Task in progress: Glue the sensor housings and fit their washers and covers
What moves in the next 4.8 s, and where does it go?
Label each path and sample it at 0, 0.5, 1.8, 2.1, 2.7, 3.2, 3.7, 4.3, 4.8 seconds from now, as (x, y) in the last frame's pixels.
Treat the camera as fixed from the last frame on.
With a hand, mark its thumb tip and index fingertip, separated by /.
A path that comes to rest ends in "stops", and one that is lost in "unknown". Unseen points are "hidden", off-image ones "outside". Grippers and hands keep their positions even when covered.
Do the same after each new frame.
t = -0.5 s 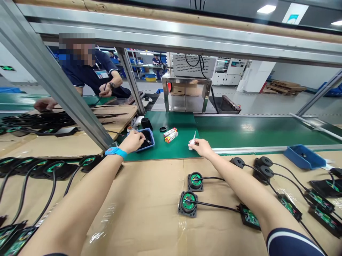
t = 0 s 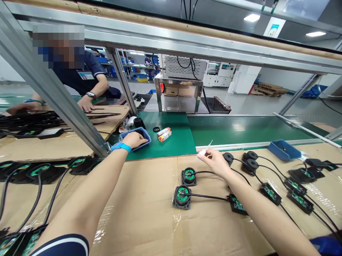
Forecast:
black cabled sensor housing: (182, 197) (182, 197) (184, 207) (184, 211) (185, 221) stops
small white glue bottle: (202, 153) (215, 175) (214, 187) (210, 182) (220, 193) (216, 198) stops
black slotted washer cover: hidden (164, 187) (169, 196) stops
black slotted washer cover: hidden (163, 189) (153, 178) stops
left hand: (148, 140)/(145, 137) (162, 191)/(161, 189) (189, 213)/(188, 195) (188, 217)/(190, 211) (186, 224)/(184, 216) (185, 226)/(184, 219) (185, 226)/(184, 219) (186, 227)/(184, 219) (187, 228)/(184, 213)
right hand: (197, 155)/(197, 155) (216, 168)/(209, 172) (216, 181)/(214, 185) (212, 175)/(210, 179) (215, 192)/(215, 194) (209, 200)/(209, 200) (210, 202)/(208, 199) (211, 202)/(208, 200) (209, 199)/(208, 197)

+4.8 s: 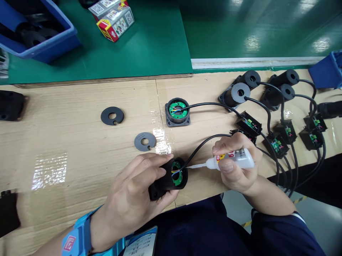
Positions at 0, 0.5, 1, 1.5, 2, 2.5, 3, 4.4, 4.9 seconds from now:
black cabled sensor housing: (172, 176) (176, 174) (180, 173) (180, 174) (182, 176) stops
black cabled sensor housing: (177, 112) (177, 112) (177, 112) (177, 112) (178, 112) (169, 143) (170, 146) (176, 144) (176, 143)
small white glue bottle: (231, 160) (234, 155) (221, 164) (224, 160) (258, 120) (237, 120) (232, 128) (218, 134) (225, 124)
left hand: (174, 182)/(167, 176) (182, 184)/(185, 157) (186, 185)/(187, 157) (185, 189)/(186, 159) (188, 124)/(174, 100) (174, 146)/(173, 124) (174, 150)/(176, 124) (187, 153)/(181, 128) (187, 153)/(182, 127)
right hand: (217, 162)/(214, 155) (225, 160)/(221, 153) (204, 184)/(210, 163) (208, 170)/(213, 160) (274, 93)/(245, 120) (236, 107)/(229, 120) (217, 122)/(217, 129) (197, 140)/(209, 135) (214, 120)/(214, 124)

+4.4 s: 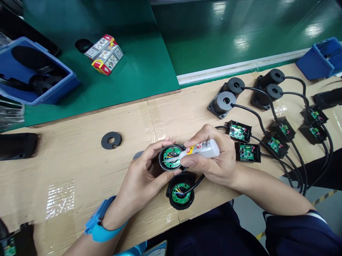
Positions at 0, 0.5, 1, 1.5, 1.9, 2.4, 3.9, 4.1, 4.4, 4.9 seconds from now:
black cabled sensor housing: (170, 159) (171, 158) (172, 151) stops
small white glue bottle: (201, 151) (205, 141) (195, 90) (144, 67) (143, 71) stops
black slotted washer cover: (138, 156) (138, 156) (139, 162) (126, 159) (174, 196) (172, 199) (181, 192) (182, 194) (178, 193) (181, 192)
left hand: (181, 169)/(173, 144) (181, 167)/(174, 143) (132, 165)/(136, 161) (128, 168)/(126, 166) (180, 215)/(162, 208) (187, 203)/(170, 209) (168, 214)/(184, 185) (181, 210)/(187, 183) (173, 184)/(181, 171) (170, 170)/(160, 157)
right hand: (178, 162)/(191, 153) (190, 142)/(197, 141) (189, 86)/(188, 82) (139, 74)/(142, 59) (195, 158)/(195, 151) (200, 183)/(203, 181) unknown

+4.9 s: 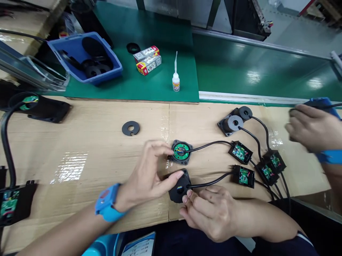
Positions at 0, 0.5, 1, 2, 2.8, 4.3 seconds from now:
black slotted washer cover: (131, 128) (131, 128) (131, 128) (130, 134) (180, 149) (177, 152)
left hand: (179, 167)/(176, 152) (182, 159)/(178, 141) (182, 160)/(178, 139) (133, 138)/(134, 133) (188, 159)/(186, 140) (176, 163)/(182, 160)
right hand: (182, 209)/(183, 210) (183, 211)/(185, 202) (183, 210)/(185, 201) (182, 209)/(185, 203) (182, 210)/(188, 207) (184, 205)/(186, 203)

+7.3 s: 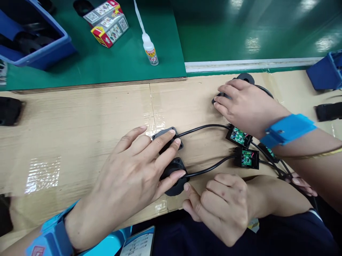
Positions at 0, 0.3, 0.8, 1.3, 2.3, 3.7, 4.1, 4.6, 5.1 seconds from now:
black cabled sensor housing: (174, 178) (174, 178) (173, 178) (176, 175) (179, 174) (171, 191) stops
black cabled sensor housing: (167, 141) (167, 141) (168, 140) (171, 137) (170, 139) (168, 142) (177, 157) (179, 178) (189, 177)
black slotted washer cover: (175, 181) (174, 182) (172, 183) (175, 179) (180, 178) (171, 193) stops
black slotted washer cover: (166, 141) (166, 141) (166, 140) (169, 137) (168, 139) (167, 139) (177, 150) (178, 168) (189, 167)
left hand: (183, 167)/(181, 143) (182, 168)/(181, 144) (163, 160)/(176, 145) (160, 153)/(174, 144) (163, 151)/(176, 140) (174, 152)/(178, 139) (173, 163)/(180, 150) (164, 183)/(171, 159) (177, 186)/(180, 151)
right hand: (215, 101)/(223, 104) (222, 103)/(226, 102) (222, 80)/(220, 101) (189, 172)/(197, 177) (184, 185)/(188, 167) (191, 170)/(196, 162) (184, 176)/(175, 135) (182, 206)/(184, 170) (184, 218)/(192, 167)

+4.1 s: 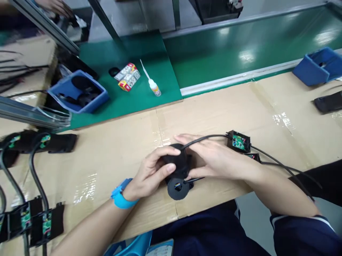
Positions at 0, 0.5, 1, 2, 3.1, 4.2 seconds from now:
black cabled sensor housing: (178, 187) (178, 187) (178, 187) (178, 187) (178, 187) (179, 203)
black cabled sensor housing: (176, 160) (175, 172) (184, 172) (169, 164) (168, 152) (171, 151)
black slotted washer cover: (178, 188) (178, 188) (178, 188) (178, 188) (178, 188) (177, 196)
black slotted washer cover: (175, 154) (174, 165) (182, 165) (168, 157) (170, 149) (171, 149)
left hand: (173, 165)/(179, 155) (165, 178)/(170, 161) (174, 179)/(176, 154) (175, 167)/(164, 157) (177, 160)/(167, 139) (174, 210)/(173, 196)
right hand: (185, 177)/(173, 143) (182, 199)/(177, 166) (185, 211)/(186, 165) (173, 184)/(169, 152) (184, 176)/(177, 169) (190, 187)/(189, 184)

